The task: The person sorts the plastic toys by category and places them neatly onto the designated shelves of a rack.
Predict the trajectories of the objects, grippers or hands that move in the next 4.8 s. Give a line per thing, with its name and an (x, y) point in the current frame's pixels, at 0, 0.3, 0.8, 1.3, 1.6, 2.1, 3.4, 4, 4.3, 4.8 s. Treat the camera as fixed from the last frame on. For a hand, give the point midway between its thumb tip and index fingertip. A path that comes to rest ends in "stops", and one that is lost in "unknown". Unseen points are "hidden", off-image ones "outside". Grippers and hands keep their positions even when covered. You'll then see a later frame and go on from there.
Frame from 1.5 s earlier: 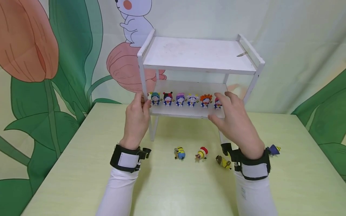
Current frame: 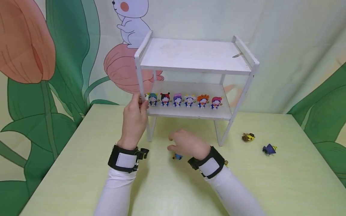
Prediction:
minion figure in blue overalls with guitar: (177, 156) (177, 156) (176, 157) (174, 149) (175, 138) (181, 126) (186, 116) (181, 96) (176, 76) (159, 46)
right hand: (166, 142) (166, 146) (170, 148) (170, 145) (166, 137) (173, 126) (180, 115) (178, 98) (174, 80) (157, 53)

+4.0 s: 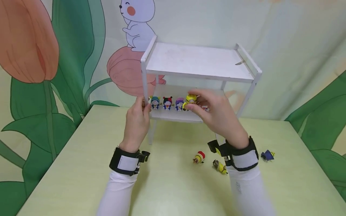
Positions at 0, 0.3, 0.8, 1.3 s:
minion figure in blue overalls with guitar: (190, 101) (187, 82) (169, 52) (158, 46)
right hand: (182, 102) (179, 84) (163, 57) (152, 50)

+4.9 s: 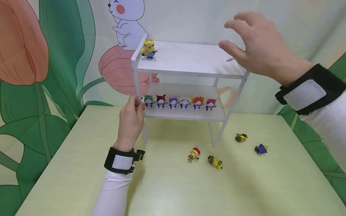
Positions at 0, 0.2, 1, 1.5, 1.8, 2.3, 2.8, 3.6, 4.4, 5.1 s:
caveman minion figure with club: (241, 137) (241, 137) (241, 137) (241, 137) (241, 137) (240, 138) (238, 141) (239, 134) (246, 117) (267, 93)
right hand: (216, 43) (229, 43) (237, 84) (232, 109) (232, 121) (231, 132) (227, 136) (229, 128) (235, 113) (258, 92)

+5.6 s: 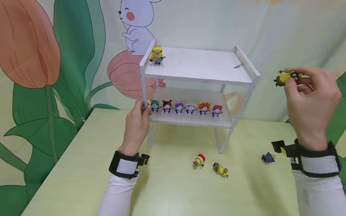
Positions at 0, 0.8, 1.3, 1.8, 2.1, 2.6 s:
caveman minion figure with club: (286, 77) (227, 46) (212, 39) (191, 47) (181, 47) (176, 50)
right hand: (276, 77) (220, 48) (205, 42) (185, 50) (177, 50) (171, 54)

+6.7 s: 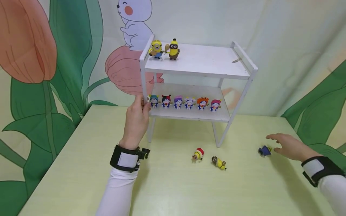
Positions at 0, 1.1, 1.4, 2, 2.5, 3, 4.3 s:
minion figure in dark blue cape: (265, 151) (263, 147) (262, 139) (264, 133) (270, 122) (275, 110) (238, 61)
right hand: (255, 139) (248, 143) (249, 137) (252, 131) (256, 120) (260, 106) (224, 61)

